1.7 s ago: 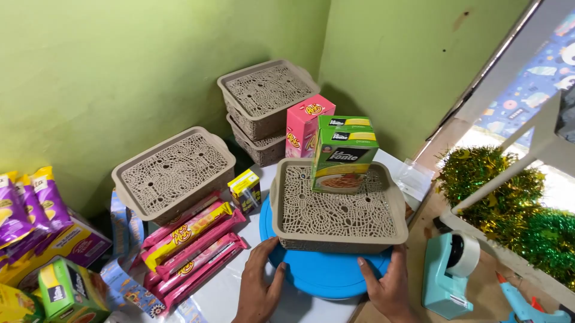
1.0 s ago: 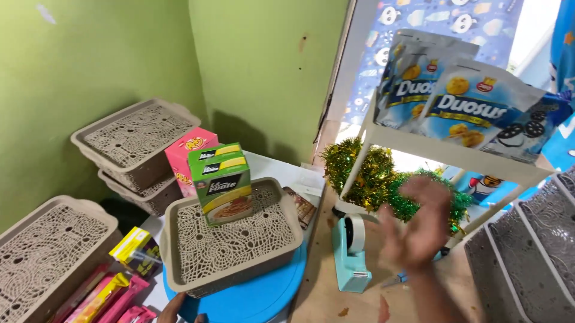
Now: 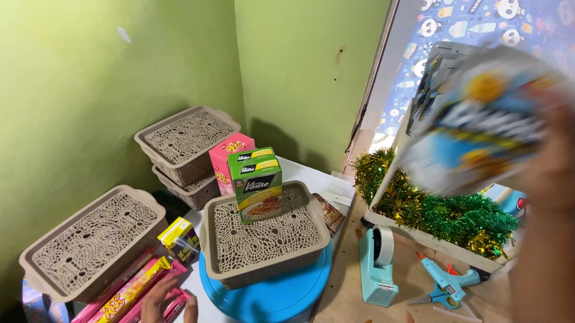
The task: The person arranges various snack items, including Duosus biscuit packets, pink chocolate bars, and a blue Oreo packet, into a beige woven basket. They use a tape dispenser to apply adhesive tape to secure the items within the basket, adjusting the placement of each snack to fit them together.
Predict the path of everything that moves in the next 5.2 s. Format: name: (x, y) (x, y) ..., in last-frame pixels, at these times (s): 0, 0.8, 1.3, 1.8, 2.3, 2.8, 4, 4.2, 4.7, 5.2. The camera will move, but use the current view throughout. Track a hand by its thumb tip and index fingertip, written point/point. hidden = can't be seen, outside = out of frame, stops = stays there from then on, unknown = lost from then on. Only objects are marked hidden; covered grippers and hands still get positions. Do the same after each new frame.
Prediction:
blue and silver Duosus pouch: (485, 121) (203, 231) (218, 218) (214, 223) stops
left hand: (197, 296)/(181, 277) (220, 249)/(206, 237) (234, 238)/(214, 223) (236, 246)/(208, 235) (239, 244)/(212, 229) (241, 246)/(212, 231) (382, 293)/(371, 282) (390, 293)/(379, 279) (393, 278)/(392, 283) (390, 296)/(394, 303)
right hand: (499, 109)/(536, 104) (286, 186)/(291, 171) (252, 190)/(266, 149) (228, 182)/(228, 174) (225, 184)/(224, 173) (266, 219)/(268, 198) (410, 262)/(399, 242) (409, 268)/(401, 250) (395, 293)/(389, 251) (390, 283)/(378, 260)

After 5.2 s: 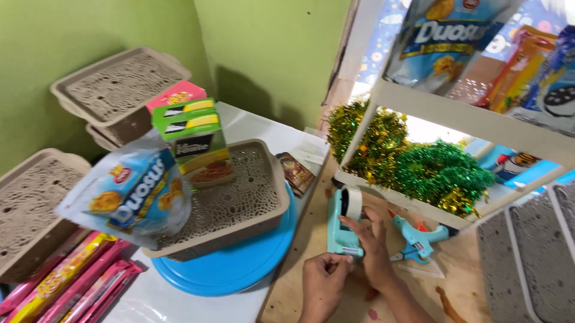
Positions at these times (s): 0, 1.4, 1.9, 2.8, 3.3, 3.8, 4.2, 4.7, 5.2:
left hand: (350, 257)/(353, 264) (350, 260)/(342, 265) (344, 263)/(339, 273) (272, 278)/(271, 247) (226, 272)/(221, 248) (141, 240)/(68, 227) (166, 216)/(130, 209) (161, 216)/(122, 206) (163, 216)/(121, 205)
right hand: (353, 243)/(342, 221) (354, 257)/(343, 224) (348, 257)/(339, 225) (271, 269)/(261, 249) (216, 270)/(213, 248) (183, 183)/(193, 169) (175, 175)/(181, 158) (167, 168)/(179, 156) (164, 161)/(174, 151)

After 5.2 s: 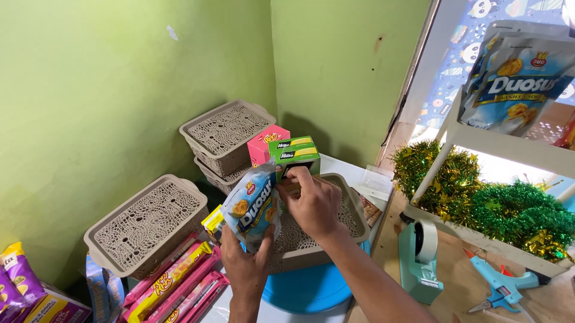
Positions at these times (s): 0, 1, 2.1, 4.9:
left hand: (271, 230)/(240, 218) (274, 230)/(239, 219) (267, 248)/(227, 238) outside
right hand: (278, 184)/(290, 176) (286, 185)/(286, 153) (320, 207)/(331, 186) (427, 249)/(436, 233)

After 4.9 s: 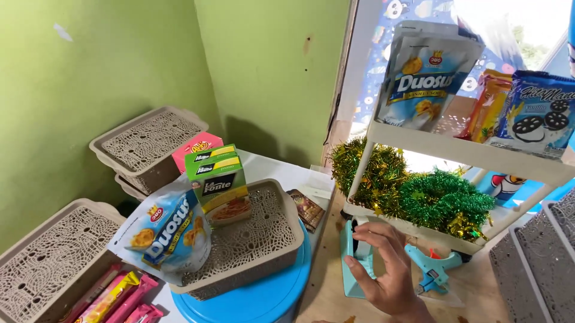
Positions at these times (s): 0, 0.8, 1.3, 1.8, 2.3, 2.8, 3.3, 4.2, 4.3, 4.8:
blue and silver Duosus pouch: (424, 83) (424, 83) (424, 83) (424, 83) (424, 83) (424, 83) (424, 83) (331, 156) (289, 188) (265, 199)
small piece of clear tape: hidden hidden (360, 267) (362, 286) (355, 300) (346, 301) (311, 289) (204, 279) (197, 276) (186, 273)
left hand: outside (365, 276)/(362, 284) (366, 270)/(365, 280) (365, 290)/(367, 293) (361, 304)/(366, 306) (348, 302)/(347, 297) (315, 293)/(308, 274) (198, 290)/(201, 283) (190, 285)/(194, 280) (181, 280)/(183, 273)
right hand: (348, 256)/(356, 239) (374, 274)/(358, 262) (372, 290)/(348, 251) (365, 292)/(351, 270) (372, 297)/(350, 274) (378, 255)/(378, 239) (411, 83)/(435, 43) (323, 104)/(309, 97) (271, 144)/(268, 132) (242, 170)/(239, 166)

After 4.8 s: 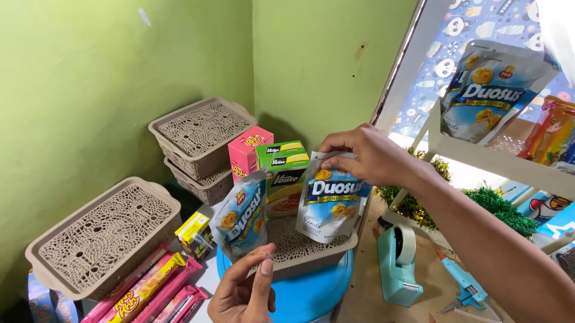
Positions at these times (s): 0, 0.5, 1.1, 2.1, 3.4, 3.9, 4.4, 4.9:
blue and silver Duosus pouch: (333, 196) (330, 197) (333, 203) (335, 201) (344, 198) (344, 198) (348, 200) (350, 202)
small piece of clear tape: (270, 255) (272, 252) (272, 249) (279, 249) (323, 256) (296, 233) (305, 198) (309, 193)
left hand: (267, 261)/(266, 255) (271, 258)/(268, 251) (271, 256)/(266, 248) (281, 257)/(273, 246) (313, 258)/(289, 234) (297, 237)/(295, 232) (305, 204)/(302, 197) (308, 199)/(304, 192)
right hand: (325, 164)/(320, 161) (314, 180)/(312, 167) (317, 176)/(317, 178) (316, 188)/(318, 161) (336, 253)/(335, 258) (354, 237)/(354, 225) (358, 210)/(355, 200) (360, 211)/(356, 206)

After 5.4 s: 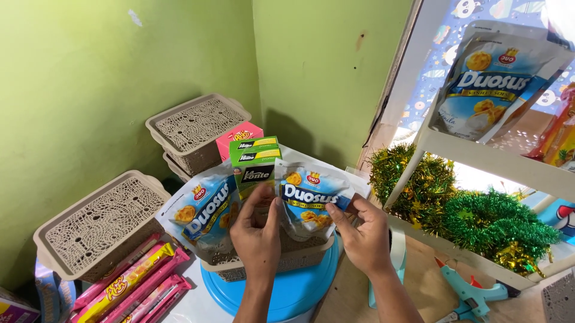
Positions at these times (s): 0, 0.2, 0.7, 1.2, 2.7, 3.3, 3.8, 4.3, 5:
left hand: (276, 202)/(266, 185) (280, 212)/(265, 194) (298, 216)/(286, 193) (302, 220)/(284, 195) (309, 225)/(281, 190) (308, 230)/(281, 197) (307, 222)/(280, 188) (307, 232)/(278, 196) (208, 263)/(201, 256)
right hand: (328, 207)/(327, 198) (327, 206)/(327, 193) (326, 205)/(326, 195) (312, 215)/(315, 203) (312, 216)/(314, 204) (308, 221)/(312, 209) (311, 219)/(317, 211) (308, 220)/(312, 207) (329, 238)/(337, 231)

